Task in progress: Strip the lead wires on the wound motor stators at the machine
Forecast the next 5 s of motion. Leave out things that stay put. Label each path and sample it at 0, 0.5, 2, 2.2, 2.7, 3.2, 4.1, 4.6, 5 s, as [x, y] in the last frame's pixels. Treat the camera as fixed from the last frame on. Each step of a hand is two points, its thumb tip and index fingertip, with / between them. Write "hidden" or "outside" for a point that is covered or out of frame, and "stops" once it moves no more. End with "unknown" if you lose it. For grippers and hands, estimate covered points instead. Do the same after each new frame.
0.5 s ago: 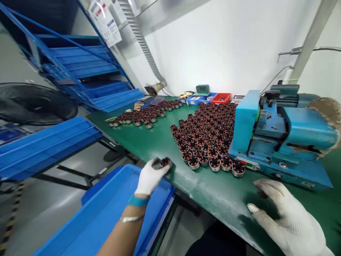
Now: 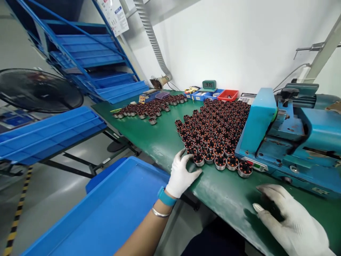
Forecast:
copper-wound motor stator: [199, 159] [209, 177] [300, 193] [315, 182] [317, 163] [317, 165] [280, 183] [283, 182] [272, 176]
left hand: [197, 169]/[190, 156] [209, 179]/[207, 179] [281, 166]/[274, 165] [318, 223]/[298, 173] [321, 217]/[297, 157] [324, 215]/[301, 157] [286, 193]/[278, 167] [285, 189]/[278, 169] [282, 184]/[271, 161]
right hand: [258, 204]/[259, 189] [255, 210]/[252, 194] [284, 194]/[298, 178] [294, 180]/[317, 173] [298, 160]/[321, 160] [300, 160]/[322, 160] [308, 179]/[304, 183] [299, 186]/[289, 180] [307, 179]/[302, 184]

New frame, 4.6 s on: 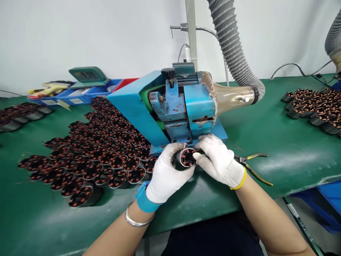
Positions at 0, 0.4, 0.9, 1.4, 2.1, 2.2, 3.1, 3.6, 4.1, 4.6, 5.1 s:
copper-wound motor stator: [188, 158] [181, 159] [193, 146] [213, 130] [214, 130] [214, 134] [208, 142] [206, 131] [211, 130] [198, 145] [209, 135]
left hand: [194, 161]/[184, 148] [191, 158]/[177, 144] [203, 147]/[189, 133] [213, 134]/[203, 126] [213, 137]/[203, 126] [212, 140]/[200, 127] [207, 147]/[193, 136] [208, 136]/[197, 128] [211, 136]/[200, 127] [192, 149]/[187, 138] [209, 138]/[197, 129]
right hand: [194, 156]/[192, 153] [199, 145]/[201, 149] [190, 153]/[193, 139] [207, 131]/[203, 123] [208, 134]/[205, 124] [207, 137]/[205, 126] [206, 136]/[207, 133] [199, 133]/[196, 126] [203, 132]/[201, 125] [195, 155]/[196, 139] [201, 135]/[196, 127]

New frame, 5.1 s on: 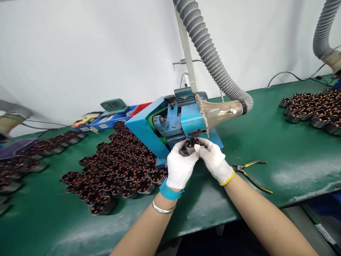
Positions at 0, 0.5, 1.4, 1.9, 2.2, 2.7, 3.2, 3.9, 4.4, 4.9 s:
copper-wound motor stator: [192, 145] [197, 140] [91, 230] outside outside hidden hidden hidden hidden hidden
copper-wound motor stator: [103, 206] [103, 206] [103, 206] [103, 206] [92, 221] [177, 166] [191, 150] [194, 153] [194, 154] [196, 141]
left hand: [201, 148]/[192, 141] [203, 143]/[196, 139] [115, 229]/[111, 211] [108, 211]/[92, 210] [114, 208]/[99, 211] [187, 165]/[175, 158] [199, 156]/[189, 142] [199, 157]/[192, 146] [201, 160]/[192, 148] [199, 147]/[193, 138]
right hand: [194, 145]/[191, 139] [198, 140]/[194, 137] [183, 176]/[182, 166] [181, 177]/[182, 168] [175, 195]/[172, 184] [190, 159]/[188, 162] [190, 158]/[191, 144] [189, 153]/[191, 144] [194, 149]/[196, 145] [187, 144]/[192, 138]

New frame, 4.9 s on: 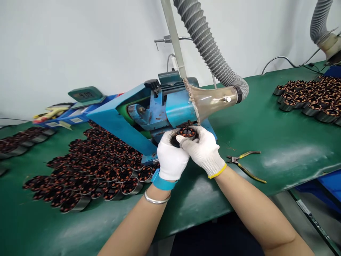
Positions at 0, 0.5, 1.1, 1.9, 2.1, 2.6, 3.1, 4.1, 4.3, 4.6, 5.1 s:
copper-wound motor stator: [187, 134] [188, 135] [183, 149] [179, 152] [178, 153] [179, 149] [189, 156] [187, 134] stops
left hand: [191, 140]/[183, 132] [193, 142]/[184, 132] [192, 152]/[180, 142] [189, 151]/[178, 142] [186, 153]/[178, 142] [187, 153]/[178, 138] [196, 158]/[187, 147] [193, 140]/[186, 130] [194, 142]/[186, 129] [195, 144]/[185, 131] [194, 141]/[185, 131]
right hand: [176, 139]/[183, 131] [177, 138]/[184, 129] [174, 157]/[180, 139] [199, 137]/[194, 142] [186, 148]/[191, 154] [186, 146]/[187, 145] [194, 136]/[196, 139] [184, 138]/[185, 128] stops

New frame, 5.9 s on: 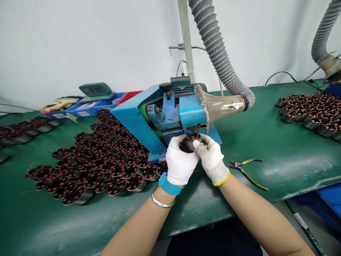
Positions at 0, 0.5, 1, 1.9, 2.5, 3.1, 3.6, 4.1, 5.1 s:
copper-wound motor stator: [192, 141] [198, 152] [189, 144] [191, 137] [194, 135] [185, 148] [71, 238] outside outside
left hand: [200, 146]/[188, 137] [203, 158]/[192, 147] [195, 150]/[181, 140] unknown
right hand: [193, 142]/[192, 136] [214, 135]/[212, 139] [182, 153]/[186, 137] [186, 142]/[189, 132] [189, 139]/[192, 131] [186, 164]/[194, 141] [184, 171]/[186, 154] [182, 167]/[185, 156] [199, 151]/[200, 143]

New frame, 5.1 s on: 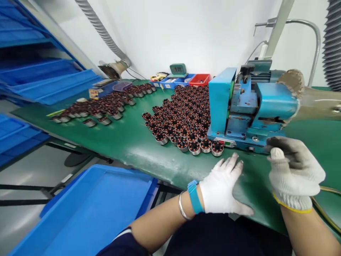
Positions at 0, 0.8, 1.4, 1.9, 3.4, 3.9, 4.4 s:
copper-wound motor stator: [162, 139] [157, 141] [215, 161] [256, 154] [263, 133] [262, 131] [253, 141]
left hand: [249, 213]/[239, 162] [166, 141]/[158, 138] [214, 169]/[207, 151] [261, 162]/[253, 142] [272, 144]/[270, 130] [266, 135]/[260, 123] [256, 151]/[255, 131]
right hand: [276, 147]/[277, 139] [237, 183]/[240, 160] [224, 177]/[226, 153] [293, 138]/[286, 137] unknown

